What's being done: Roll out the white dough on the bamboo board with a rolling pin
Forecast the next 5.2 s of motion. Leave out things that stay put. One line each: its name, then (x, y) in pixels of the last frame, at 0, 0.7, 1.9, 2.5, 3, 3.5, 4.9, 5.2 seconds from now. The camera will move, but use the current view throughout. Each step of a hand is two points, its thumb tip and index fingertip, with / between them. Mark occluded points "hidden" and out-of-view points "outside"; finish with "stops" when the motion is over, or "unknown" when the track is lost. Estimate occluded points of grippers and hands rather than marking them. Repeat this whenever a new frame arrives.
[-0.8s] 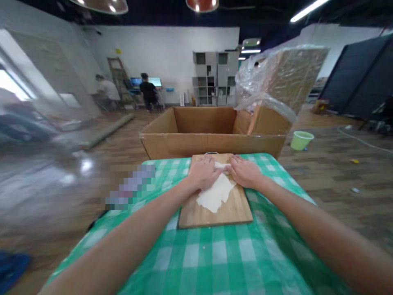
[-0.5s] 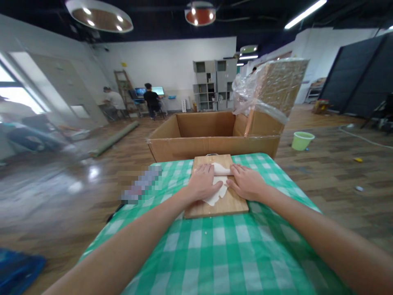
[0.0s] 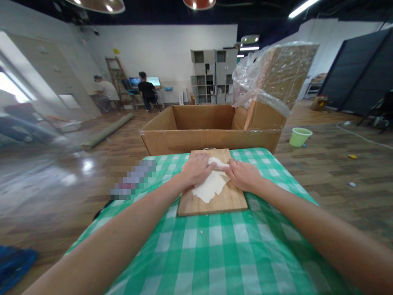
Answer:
wooden rolling pin: (217, 166) (218, 158) (218, 160) (218, 157) (217, 161) (219, 171) (221, 159) (222, 158)
left hand: (215, 164)/(212, 161) (217, 153)/(219, 151) (218, 153)/(216, 148) (218, 151)/(220, 148) (220, 158)/(215, 156) (219, 184)/(212, 165) (221, 155)/(216, 147) (219, 153)/(217, 148)
right hand: (226, 168)/(231, 167) (223, 150)/(226, 153) (225, 157)/(224, 153) (224, 151)/(224, 150) (225, 159)/(229, 154) (231, 178)/(231, 169) (228, 154)/(227, 152) (229, 155)/(228, 154)

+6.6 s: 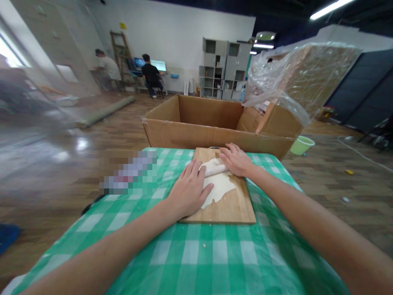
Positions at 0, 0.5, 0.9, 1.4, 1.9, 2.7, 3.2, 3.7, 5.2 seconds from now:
wooden rolling pin: (213, 170) (221, 178) (225, 185) (221, 184) (252, 154) (227, 176) (223, 180) (223, 174) (224, 177)
white dough sheet: (215, 184) (214, 175) (218, 176) (214, 177) (215, 176) (211, 193) stops
left hand: (212, 184)/(208, 169) (230, 211)/(218, 182) (215, 185)/(214, 186) (205, 172)/(199, 165) (224, 198)/(219, 193) (188, 200)/(196, 199) (223, 168)/(219, 157) (220, 162)/(219, 152) (227, 170)/(224, 169)
right hand: (222, 156)/(222, 150) (233, 169)/(228, 160) (238, 183)/(234, 169) (237, 190)/(238, 184) (259, 172)/(262, 179) (247, 183)/(251, 191) (238, 173)/(242, 178) (238, 165)/(241, 169) (233, 179)/(231, 167)

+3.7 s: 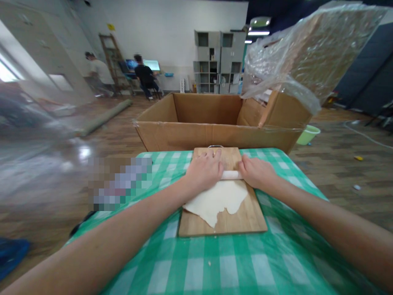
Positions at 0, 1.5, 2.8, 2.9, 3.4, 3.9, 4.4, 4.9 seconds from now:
wooden rolling pin: (226, 175) (226, 179) (227, 183) (226, 190) (223, 176) (224, 164) (223, 171) (222, 193)
left hand: (221, 162)/(219, 151) (230, 171)/(226, 170) (226, 182)/(223, 174) (225, 190)/(220, 173) (225, 172)/(222, 164) (224, 156)/(223, 150) (225, 169)/(226, 163) (229, 214)/(219, 182)
right hand: (241, 164)/(244, 167) (236, 181)/(233, 167) (236, 196)/(236, 174) (234, 208)/(234, 181) (232, 176)/(235, 164) (230, 157)/(228, 152) (231, 169)/(236, 157) (235, 218)/(236, 186)

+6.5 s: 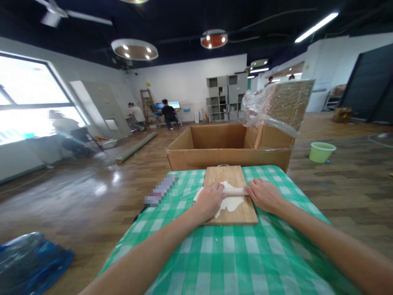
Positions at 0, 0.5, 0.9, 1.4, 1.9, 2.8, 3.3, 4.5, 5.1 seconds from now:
wooden rolling pin: (230, 192) (220, 189) (218, 182) (218, 183) (220, 190) (224, 179) (219, 179) (230, 163) (238, 157)
white dough sheet: (223, 197) (221, 202) (221, 203) (221, 202) (218, 198) (222, 200) (222, 198) (222, 197) (217, 187)
left hand: (227, 195)/(225, 191) (212, 186)/(210, 186) unknown
right hand: (246, 188)/(251, 192) (226, 182)/(231, 184) (220, 172)/(224, 173) (220, 175)/(223, 174) (222, 214)/(226, 189) (223, 171)/(226, 167) (223, 175)/(228, 174) (239, 174)/(239, 173) (245, 170)/(245, 168)

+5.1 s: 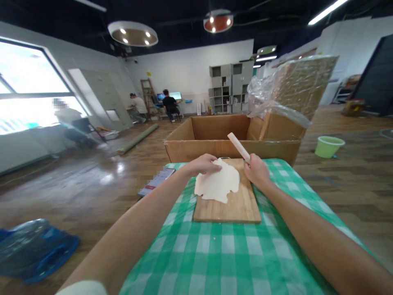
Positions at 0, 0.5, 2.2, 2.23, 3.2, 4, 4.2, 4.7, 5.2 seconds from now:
wooden rolling pin: (241, 150) (240, 149) (222, 175) (222, 175) (229, 177) (231, 171) (228, 173) (237, 157) (239, 153)
white dough sheet: (217, 181) (221, 189) (225, 193) (224, 193) (222, 192) (224, 191) (221, 192) (223, 190) (215, 186)
left hand: (223, 171)/(221, 170) (212, 192)/(208, 201) (220, 168)/(222, 164) (220, 169)/(222, 165) (226, 170)/(227, 169) (225, 168)/(231, 160) (223, 168)/(226, 161) (216, 188)/(214, 178) (211, 180)/(205, 181)

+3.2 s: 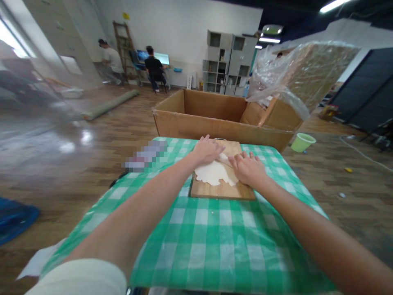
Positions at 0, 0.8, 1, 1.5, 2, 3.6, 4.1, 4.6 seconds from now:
wooden rolling pin: (223, 158) (225, 153) (224, 154) (234, 139) (238, 135) (215, 158) (212, 151) (212, 151)
white dough sheet: (216, 171) (216, 171) (216, 171) (217, 169) (210, 165) (210, 180) stops
left hand: (222, 150)/(222, 150) (220, 149)/(227, 142) (221, 148)/(224, 142) (212, 167)/(209, 157) (207, 159)/(200, 159) (215, 147)/(210, 142) (212, 141)/(212, 141) (211, 141)/(211, 138)
right hand: (230, 159)/(237, 159) (234, 148)/(237, 152) (231, 152)/(236, 156) (241, 153)/(244, 155) (242, 150)/(244, 152) (220, 147)/(224, 145) unknown

